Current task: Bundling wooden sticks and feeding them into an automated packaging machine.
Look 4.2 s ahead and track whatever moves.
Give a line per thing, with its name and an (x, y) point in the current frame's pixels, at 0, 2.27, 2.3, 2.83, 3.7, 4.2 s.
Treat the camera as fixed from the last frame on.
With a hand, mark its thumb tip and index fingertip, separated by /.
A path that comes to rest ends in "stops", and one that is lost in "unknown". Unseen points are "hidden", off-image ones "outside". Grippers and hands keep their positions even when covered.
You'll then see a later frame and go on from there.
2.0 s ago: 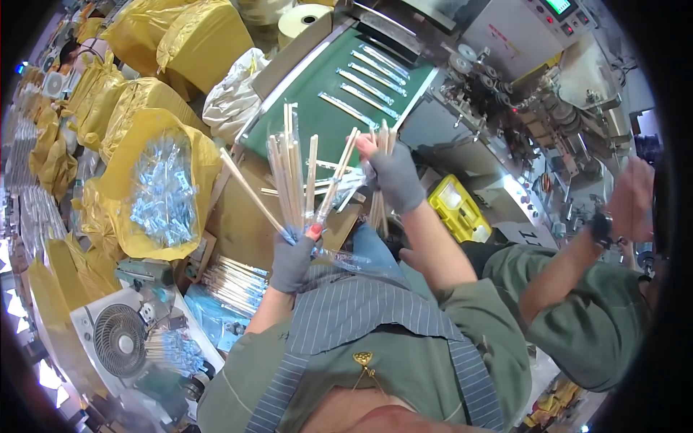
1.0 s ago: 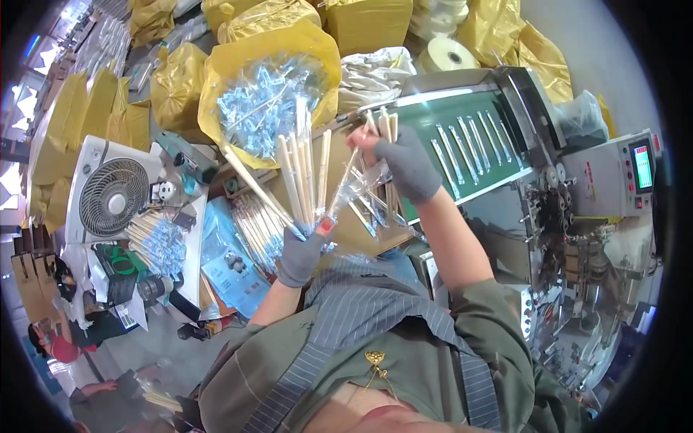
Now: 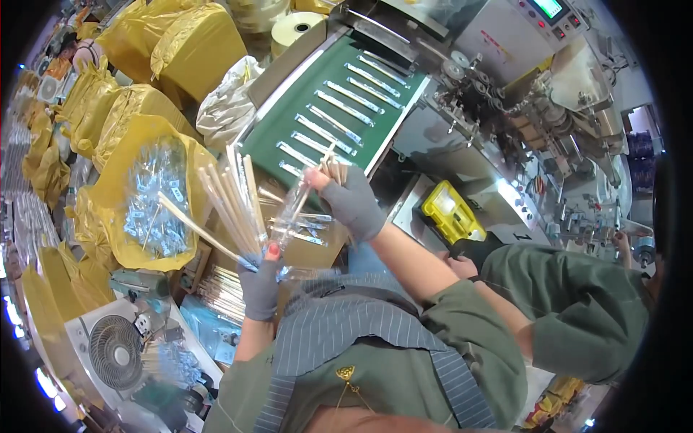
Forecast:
bundle of bare wooden chopsticks: (334, 178) (361, 162) (375, 147) (385, 118) (316, 167) (336, 127)
fanned bunch of wrapped chopsticks: (240, 211) (255, 212) (248, 211) (230, 226) (236, 172) (112, 238)
left hand: (274, 246)/(274, 260) (289, 247)/(298, 254) (285, 247)/(293, 254) (263, 255)/(269, 259) (276, 212)/(277, 208) (154, 242)/(156, 248)
right hand: (311, 172)/(308, 185) (361, 98)/(355, 106) (383, 89)/(373, 96) (428, 97)/(419, 97) (338, 115)/(328, 123) (374, 99)/(363, 96)

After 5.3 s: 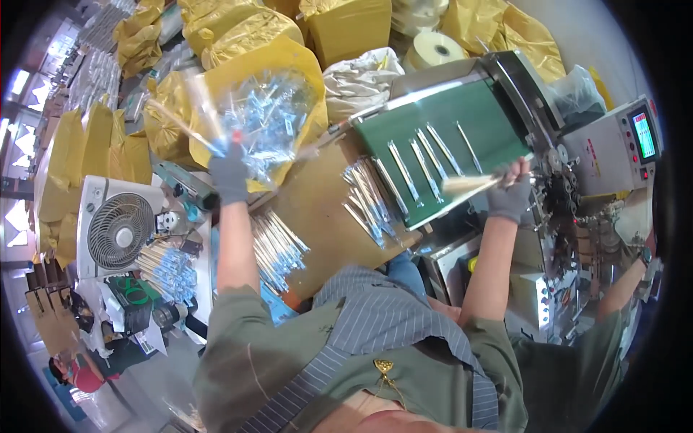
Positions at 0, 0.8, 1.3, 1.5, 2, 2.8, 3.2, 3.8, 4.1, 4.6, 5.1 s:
bundle of bare wooden chopsticks: (479, 182) (437, 183) (452, 211) (479, 188) (507, 216) (461, 294) (426, 258) (380, 207) (375, 187) (373, 193) (359, 213)
fanned bunch of wrapped chopsticks: (204, 119) (374, 159) (385, 158) (384, 169) (330, 154) (387, 166) (211, 113) (246, 198) (332, 203) (321, 202) (321, 191)
pile of wrapped chopsticks: (369, 201) (369, 201) (369, 201) (369, 201) (369, 201) (369, 201) (369, 201) (369, 201) (369, 201) (350, 207) (339, 211)
left hand: (240, 136)/(246, 144) (383, 196)/(381, 208) (391, 195)/(392, 201) (387, 209)/(387, 216) (334, 195)/(333, 203) (380, 198)/(375, 217) (258, 134)/(264, 143) (288, 205)/(297, 212) (349, 220)/(350, 227) (344, 210)/(349, 212) (338, 207)/(343, 209)
right hand: (527, 160)/(521, 159) (422, 164)/(419, 173) (455, 172)/(440, 166) (500, 145)/(491, 147) (521, 174)/(519, 174) (464, 271)/(460, 271) (410, 248)/(404, 240) (368, 205)/(371, 195) (372, 193)/(376, 193) (365, 194)/(369, 195) (342, 208)/(344, 214)

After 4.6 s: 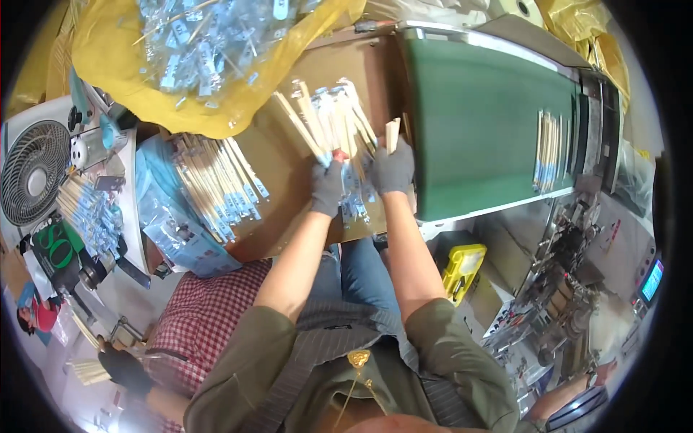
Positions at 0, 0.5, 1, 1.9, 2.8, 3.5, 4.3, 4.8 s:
bundle of bare wooden chopsticks: (392, 144) (359, 162) (344, 175) (136, 219) (101, 192) (452, 299) (518, 345) (510, 355)
fanned bunch of wrapped chopsticks: (310, 130) (315, 116) (301, 130) (93, 224) (118, 223) (427, 249) (475, 309) (477, 331)
pile of wrapped chopsticks: (349, 146) (330, 145) (312, 152) (155, 171) (222, 185) stops
left hand: (341, 154)/(347, 157) (334, 148)/(340, 150) (316, 166)/(320, 173) (125, 249)/(130, 235) (142, 256)/(154, 256) (399, 304)/(395, 297) (436, 343)/(426, 336) (438, 358)/(428, 348)
right hand: (381, 142)/(383, 142) (338, 151)/(338, 155) (331, 159)/(326, 159) (128, 236)/(135, 232) (88, 220)/(104, 212) (440, 316)/(424, 302) (522, 342)/(508, 336) (531, 345)/(523, 337)

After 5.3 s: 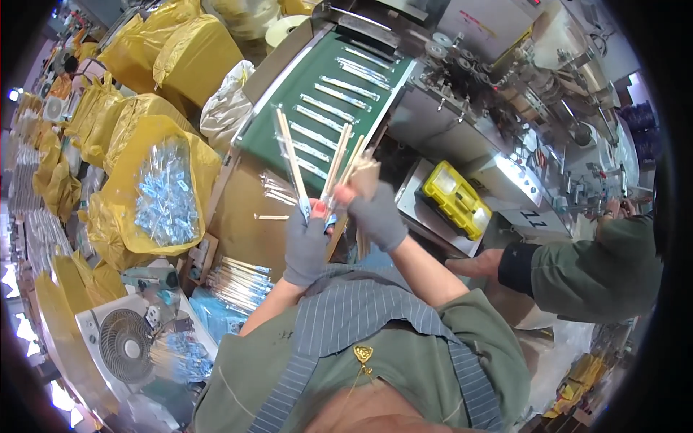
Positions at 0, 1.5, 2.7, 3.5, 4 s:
bundle of bare wooden chopsticks: (365, 186) (402, 155) (443, 112) (388, 122) (617, 71)
fanned bunch of wrapped chopsticks: (323, 175) (333, 192) hidden hidden hidden
left hand: (319, 206)/(326, 212) (328, 230)/(328, 241) (243, 221)/(246, 222) (277, 118)/(281, 102) (299, 132)/(307, 134)
right hand: (345, 187)/(345, 194) (386, 157)/(382, 159) (459, 82)/(451, 85) (412, 93)/(406, 94) unknown

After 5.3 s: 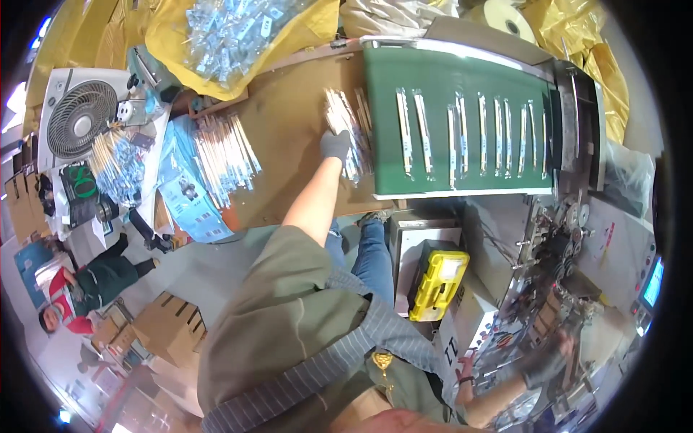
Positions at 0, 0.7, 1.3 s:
small bunch of wrapped chopsticks: (344, 132) (333, 215) (528, 347)
left hand: (346, 131)/(339, 134) (322, 255)/(331, 249) (478, 319)/(462, 303)
right hand: (564, 338)/(566, 332) (395, 220)/(380, 222) (521, 367)/(519, 345)

